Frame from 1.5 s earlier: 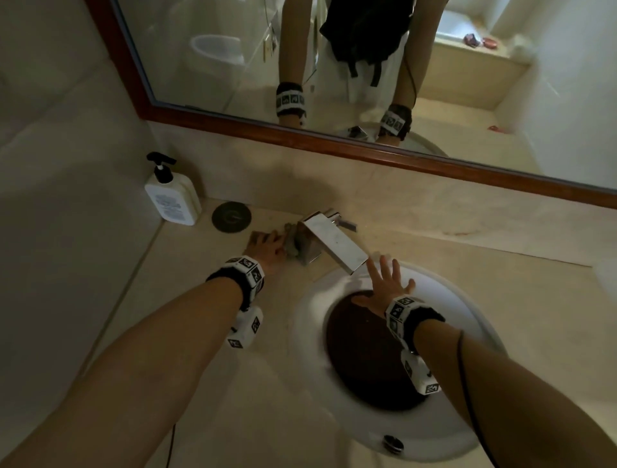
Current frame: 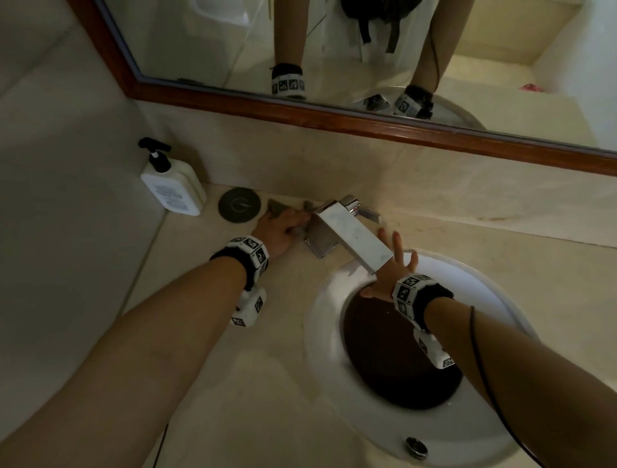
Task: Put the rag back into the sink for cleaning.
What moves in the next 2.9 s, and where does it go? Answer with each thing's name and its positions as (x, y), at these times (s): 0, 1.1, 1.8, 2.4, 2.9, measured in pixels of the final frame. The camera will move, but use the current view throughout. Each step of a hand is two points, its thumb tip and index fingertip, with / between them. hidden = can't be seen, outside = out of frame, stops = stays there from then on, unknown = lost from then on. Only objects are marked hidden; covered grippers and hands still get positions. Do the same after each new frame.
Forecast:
small grey-brown rag: (287, 211) (324, 281) (394, 330) (435, 341) (442, 333)
left hand: (296, 227)/(307, 213) (330, 294)/(340, 275) (419, 309)/(409, 317) (459, 314)/(453, 333) (447, 312)/(441, 323)
right hand: (360, 295)/(368, 240) (353, 333)/(359, 278) (400, 334)/(407, 306) (445, 332)/(442, 326) (467, 331)/(466, 347)

